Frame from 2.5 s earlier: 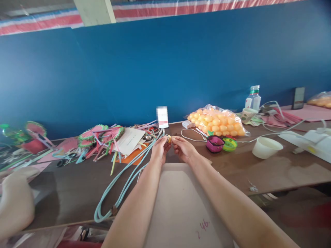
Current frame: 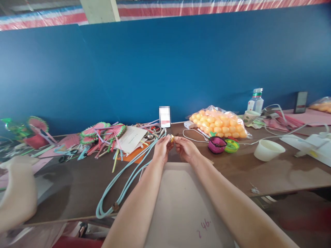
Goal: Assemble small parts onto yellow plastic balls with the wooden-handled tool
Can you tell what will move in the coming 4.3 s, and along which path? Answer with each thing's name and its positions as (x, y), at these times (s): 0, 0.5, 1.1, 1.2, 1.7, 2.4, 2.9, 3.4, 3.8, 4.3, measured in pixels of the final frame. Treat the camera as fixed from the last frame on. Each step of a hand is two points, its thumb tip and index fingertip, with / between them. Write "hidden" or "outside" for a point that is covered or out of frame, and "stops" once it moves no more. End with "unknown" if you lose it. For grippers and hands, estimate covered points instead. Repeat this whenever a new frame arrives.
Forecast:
small golden-yellow ball piece: (172, 138) (172, 138) (172, 138) (172, 138) (172, 139) (172, 138) (171, 137) (168, 141) (164, 143) (161, 142)
small wooden-handled hammer: (200, 155) (200, 155) (200, 155) (200, 155) (200, 155) (200, 155) (200, 155) (190, 147) (189, 143) (188, 142)
left hand: (171, 135)/(170, 137) (171, 135)/(170, 137) (171, 135)/(170, 136) (171, 135)/(170, 136) (172, 135)/(171, 137) (172, 135)/(172, 137) (168, 134)/(170, 137) (164, 138)/(166, 139) (160, 140)/(162, 140) (157, 141)/(159, 140)
right hand: (173, 139)/(175, 139) (173, 139)/(175, 139) (173, 139)/(175, 139) (174, 138)/(176, 139) (173, 139)/(176, 140) (172, 138)/(176, 140) (176, 133)/(178, 136) (184, 149)/(186, 146) (185, 143)/(184, 139) (184, 142)/(181, 139)

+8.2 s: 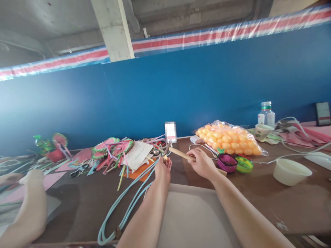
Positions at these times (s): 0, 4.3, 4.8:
small wooden-handled hammer: (193, 161) (199, 171) (199, 171)

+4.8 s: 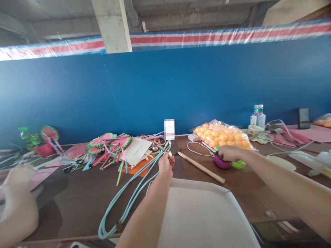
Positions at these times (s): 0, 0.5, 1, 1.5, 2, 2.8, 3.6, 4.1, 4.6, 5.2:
small golden-yellow ball piece: (170, 154) (170, 154) (170, 155) (170, 155) (174, 154) (175, 153) stops
left hand: (166, 153)/(169, 154) (166, 153)/(169, 154) (166, 153)/(169, 154) (166, 153)/(169, 154) (171, 153)/(173, 153) (173, 151)/(175, 153) (173, 151)/(175, 153) (174, 150)/(175, 153) (175, 149)/(175, 153) (177, 150)/(177, 154)
right hand: (229, 160)/(227, 161) (225, 153)/(224, 154) (186, 151)/(185, 148) (174, 153)/(175, 152) (176, 154)/(178, 154) stops

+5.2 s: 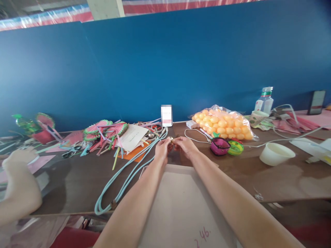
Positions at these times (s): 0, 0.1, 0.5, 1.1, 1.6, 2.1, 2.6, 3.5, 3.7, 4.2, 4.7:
small golden-yellow ball piece: (171, 140) (171, 140) (169, 139) (168, 138) (169, 137) (166, 140) (164, 139) stops
small wooden-handled hammer: (203, 156) (203, 156) (203, 156) (194, 152) (193, 151) (194, 149) (192, 139) (193, 141) stops
left hand: (171, 136)/(171, 140) (171, 136)/(171, 140) (166, 135)/(168, 137) (165, 135)/(167, 137) (166, 134)/(169, 136) (162, 137)/(164, 138) (159, 137)/(162, 138) stops
right hand: (170, 141)/(174, 141) (170, 140)/(175, 141) (174, 136)/(176, 138) (179, 147)/(180, 144) (184, 148)/(185, 145) (187, 146)/(186, 142) (187, 139)/(184, 133) stops

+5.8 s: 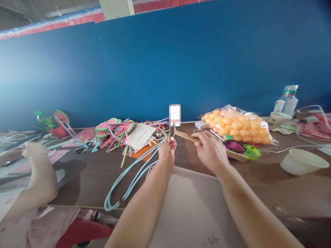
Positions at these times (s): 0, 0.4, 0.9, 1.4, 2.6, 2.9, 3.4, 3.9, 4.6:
small golden-yellow ball piece: (172, 138) (171, 139) (172, 138) (172, 139) (175, 140) (176, 140) stops
small wooden-handled hammer: (205, 143) (204, 143) (204, 143) (204, 143) (204, 154) (204, 155) (201, 157) stops
left hand: (166, 137)/(169, 137) (166, 137)/(169, 137) (167, 136)/(170, 137) (167, 136)/(170, 137) (172, 138)/(174, 138) (172, 137)/(175, 138) (174, 138)/(177, 139) stops
right hand: (199, 142)/(193, 136) (198, 143)/(192, 136) (198, 142)/(193, 135) (197, 142)/(192, 135) (195, 151)/(191, 147) (195, 151)/(192, 149) (191, 146)/(189, 144) (185, 142)/(183, 133) (180, 148)/(177, 135)

